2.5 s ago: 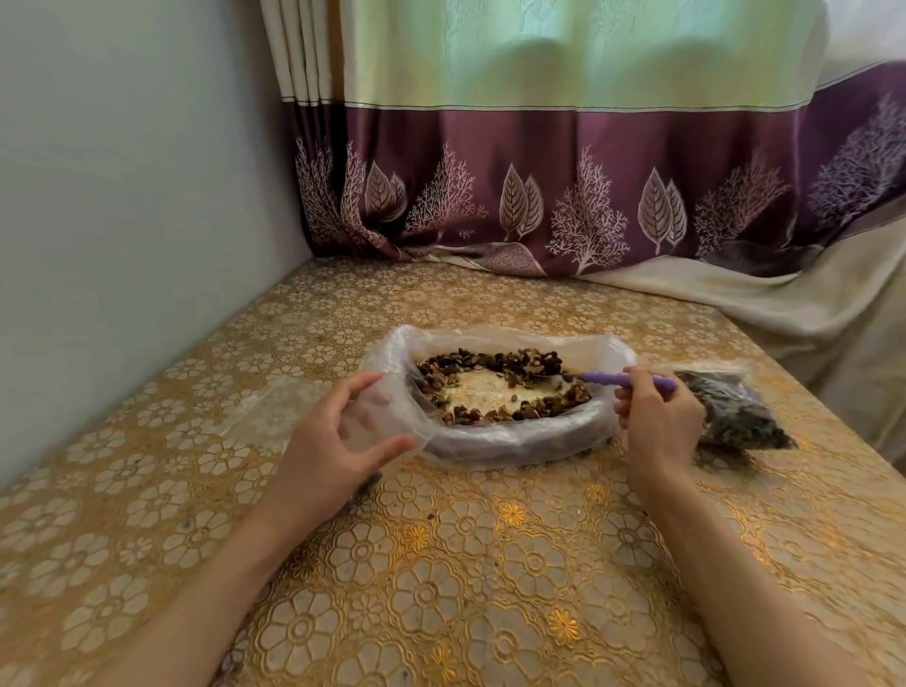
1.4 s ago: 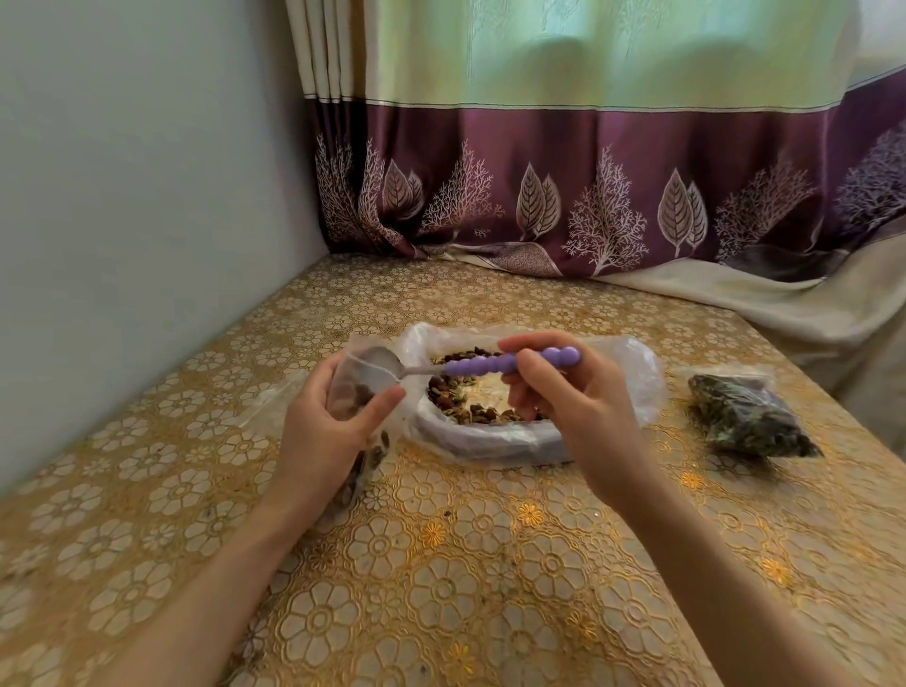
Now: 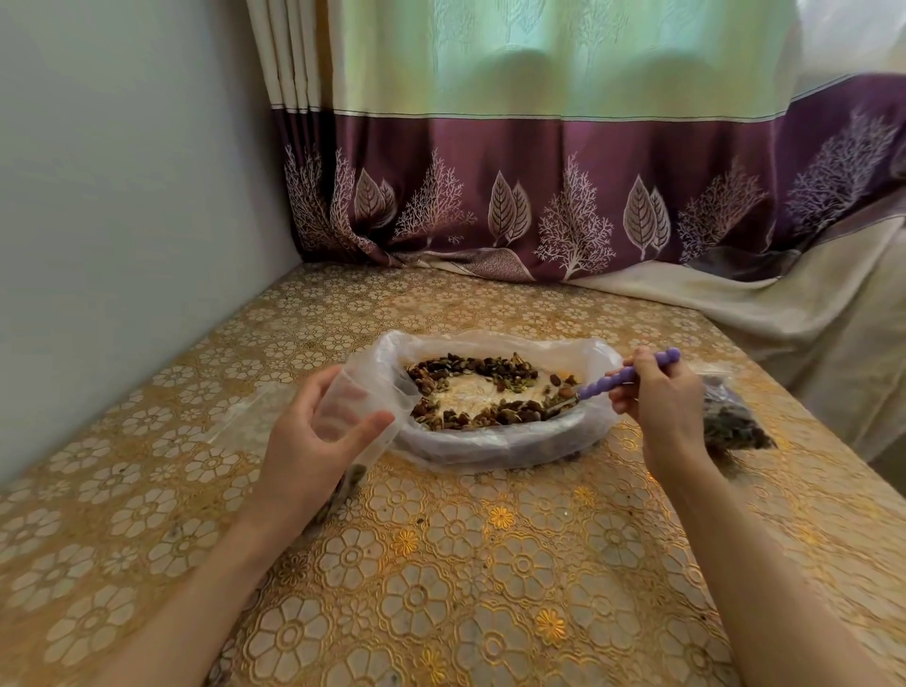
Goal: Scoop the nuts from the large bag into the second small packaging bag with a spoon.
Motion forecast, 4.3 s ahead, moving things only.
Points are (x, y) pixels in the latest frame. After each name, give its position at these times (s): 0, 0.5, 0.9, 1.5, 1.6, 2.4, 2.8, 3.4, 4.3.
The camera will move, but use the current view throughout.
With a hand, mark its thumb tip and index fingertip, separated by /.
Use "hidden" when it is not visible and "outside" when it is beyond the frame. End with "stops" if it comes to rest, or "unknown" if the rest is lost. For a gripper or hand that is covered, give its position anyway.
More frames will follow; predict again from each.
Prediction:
metal spoon with purple handle: (603, 385) (550, 358) (438, 369) (587, 362) (583, 370) (556, 380) (501, 350) (495, 339) (512, 395)
small clear zip bag of nuts: (354, 433) (363, 434) (350, 442) (317, 426) (318, 425) (358, 436) (365, 430) (356, 432) (357, 434)
left hand: (391, 419)/(358, 365) (405, 432)/(373, 366) (392, 419)/(376, 384) (335, 373)/(325, 347) (334, 370)/(321, 344) (397, 420)/(370, 369) (404, 429)/(375, 374) (395, 417)/(370, 375) (394, 417)/(370, 373)
right hand: (641, 349)/(618, 365) (602, 324)/(576, 340) (487, 335)/(469, 346) (633, 327)/(614, 341) (627, 332)/(605, 349) (607, 342)/(584, 363) (561, 307)/(534, 332) (558, 307)/(534, 317) (559, 354)/(536, 379)

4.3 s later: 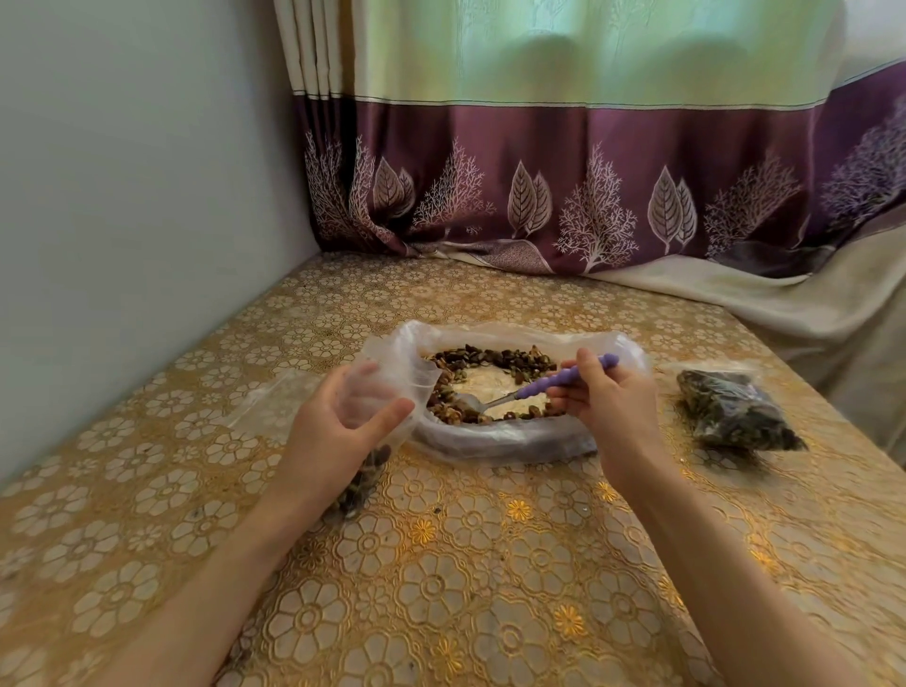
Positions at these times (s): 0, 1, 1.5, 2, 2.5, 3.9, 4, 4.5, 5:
metal spoon with purple handle: (532, 388) (503, 345) (467, 338) (585, 365) (576, 386) (458, 356) (457, 351) (576, 349) (558, 383)
small clear zip bag of nuts: (377, 422) (380, 424) (357, 425) (359, 419) (364, 419) (370, 431) (362, 428) (365, 424) (370, 422)
left hand: (414, 407)/(390, 361) (420, 412)/(393, 358) (401, 391)/(378, 359) (400, 386)/(368, 351) (401, 388)/(373, 350) (410, 405)/(396, 370) (405, 399)/(386, 367) (405, 395)/(371, 349) (403, 393)/(372, 352)
right hand: (582, 348)/(557, 372) (574, 303)/(541, 329) (534, 319)/(510, 321) (638, 322)/(608, 344) (629, 336)/(601, 361) (517, 318)/(492, 341) (515, 322)/(492, 332) (636, 313)/(607, 336) (605, 336)/(584, 362)

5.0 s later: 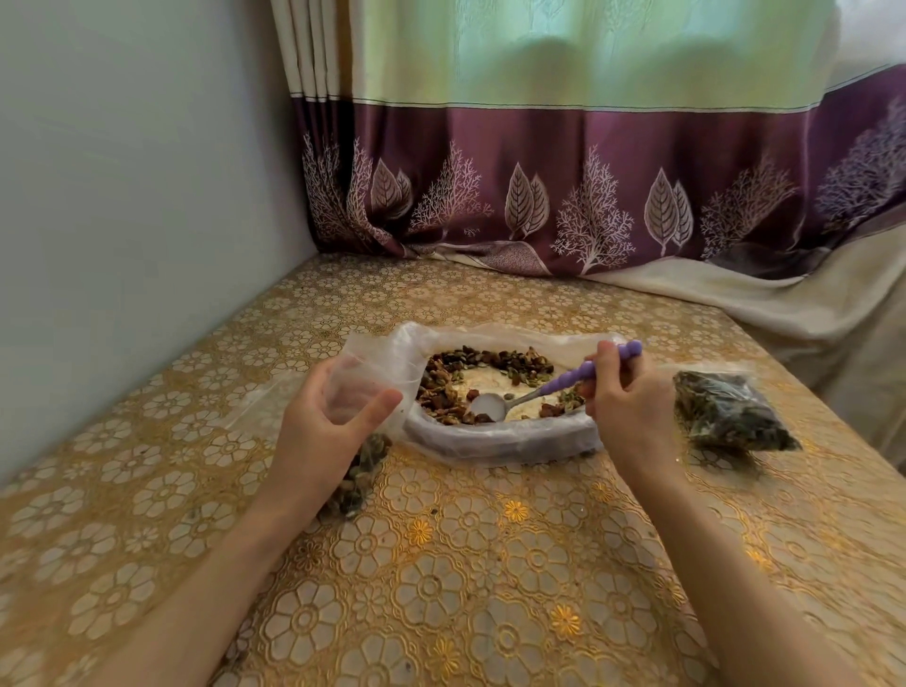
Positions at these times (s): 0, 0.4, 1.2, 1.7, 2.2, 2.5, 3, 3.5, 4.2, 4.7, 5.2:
metal spoon with purple handle: (555, 384) (533, 396) (500, 345) (452, 343) (561, 366) (514, 385) (503, 390) (527, 359) (446, 359) (532, 345) (525, 389)
left hand: (400, 394)/(369, 354) (403, 398)/(370, 354) (414, 409)/(391, 368) (390, 386)/(371, 367) (384, 380)/(359, 357) (385, 381)/(361, 357) (393, 393)/(367, 353) (410, 414)/(385, 371) (401, 400)/(379, 382) (382, 380)/(357, 361) (376, 376)/(351, 355)
right hand: (601, 337)/(580, 363) (585, 350)/(560, 384) (568, 305)/(532, 335) (519, 325)/(495, 326) (597, 330)/(575, 354) (556, 342)/(528, 378) (547, 369)/(523, 390) (585, 337)/(564, 355) (502, 340)/(479, 339) (591, 324)/(567, 334) (572, 338)/(546, 377)

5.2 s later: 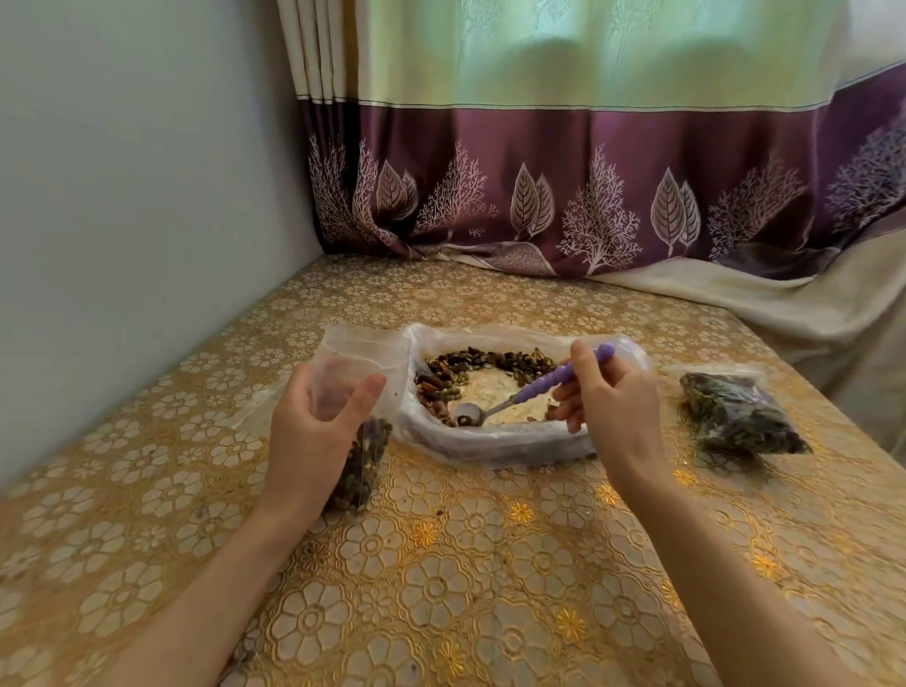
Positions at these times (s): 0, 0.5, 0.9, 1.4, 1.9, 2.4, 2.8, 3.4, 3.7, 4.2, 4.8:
metal spoon with purple handle: (531, 391) (530, 400) (544, 376) (511, 351) (445, 357) (535, 350) (534, 380) (495, 392) (517, 380) (501, 337) (496, 337)
small clear zip bag of nuts: (357, 419) (360, 420) (381, 424) (386, 424) (362, 430) (365, 424) (357, 420) (361, 420) (378, 422) stops
left hand: (382, 378)/(358, 356) (388, 383)/(368, 359) (416, 409)/(392, 372) (421, 421)/(397, 375) (401, 390)/(374, 370) (396, 385)/(366, 360) (380, 373)/(355, 359) (383, 375)/(358, 357) (409, 403)/(380, 367) (414, 419)/(383, 373) (417, 424)/(372, 368)
right hand: (578, 340)/(552, 378) (586, 354)/(559, 389) (611, 338)/(576, 370) (581, 309)/(541, 342) (505, 335)/(479, 336) (598, 322)/(564, 345) (575, 337)/(548, 371) (529, 376)/(506, 396) (563, 370)/(537, 387) (567, 316)/(542, 341) (554, 325)/(535, 329)

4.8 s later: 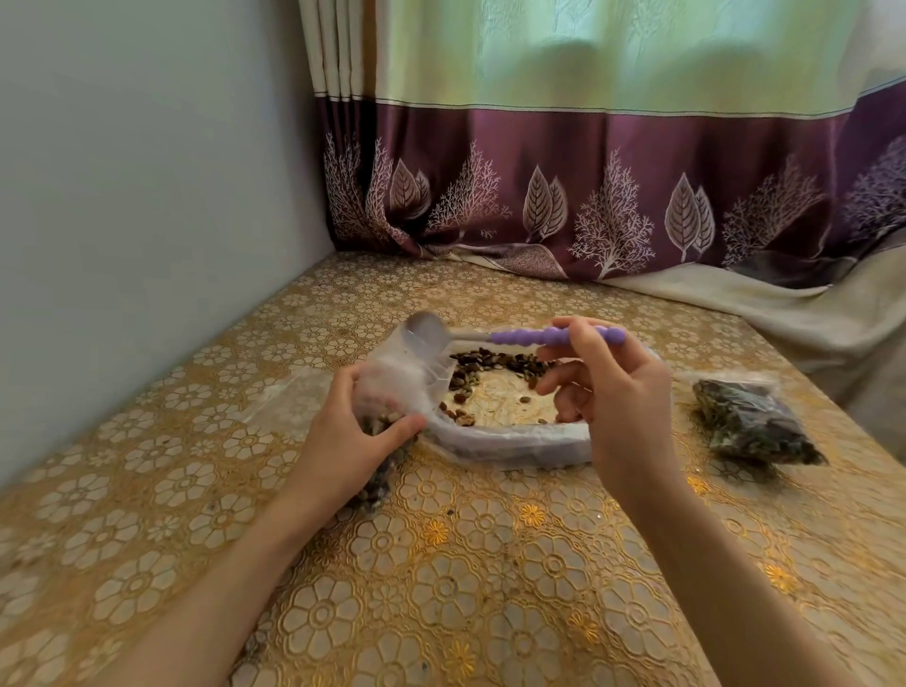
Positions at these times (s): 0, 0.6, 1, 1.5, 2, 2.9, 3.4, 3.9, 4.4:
metal spoon with purple handle: (512, 337) (538, 373) (492, 363) (518, 363) (498, 323) (545, 313) (534, 374) (528, 377) (540, 311)
small clear zip bag of nuts: (394, 419) (392, 415) (391, 414) (384, 405) (379, 402) (351, 394) (346, 401) (360, 397) (375, 408)
left hand: (429, 422)/(385, 365) (428, 432)/(395, 373) (427, 457)/(385, 362) (418, 453)/(377, 370) (410, 443)/(362, 365) (395, 412)/(361, 365) (379, 389)/(368, 378) (388, 435)/(363, 342) (412, 445)/(401, 380)
right hand: (571, 327)/(552, 330) (569, 338)/(543, 372) (519, 346)/(494, 365) (569, 352)/(544, 366) (561, 291)/(535, 318) (612, 283)/(581, 308) (574, 315)/(553, 360) (585, 342)/(555, 369) (613, 281)/(575, 306)

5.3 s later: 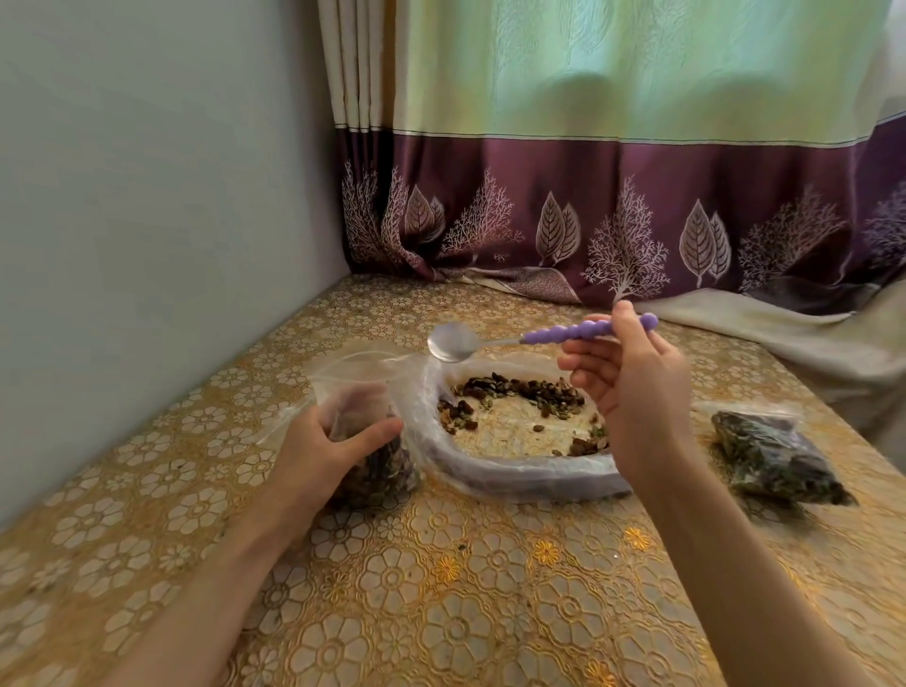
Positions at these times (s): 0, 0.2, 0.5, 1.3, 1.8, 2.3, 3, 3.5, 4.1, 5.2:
metal spoon with purple handle: (541, 337) (562, 383) (538, 392) (501, 410) (543, 382) (502, 339) (539, 339) (521, 392) (502, 414) (498, 346)
small clear zip bag of nuts: (368, 435) (372, 433) (373, 434) (374, 434) (386, 436) stops
left hand: (402, 430)/(392, 389) (404, 432)/(393, 384) (405, 431)/(394, 386) (408, 431)/(397, 384) (417, 464)/(402, 378) (423, 469)/(410, 386) (422, 461)/(410, 393) (420, 458)/(412, 389) (419, 457)/(411, 392) (432, 467)/(414, 394)
right hand: (617, 304)/(579, 330) (616, 338)/(588, 370) (576, 356)/(547, 389) (543, 387)/(517, 416) (598, 360)/(574, 379) (573, 304)/(541, 337) (605, 309)/(575, 334) (558, 360)/(538, 386) (541, 384)/(516, 423) (560, 317)/(535, 334)

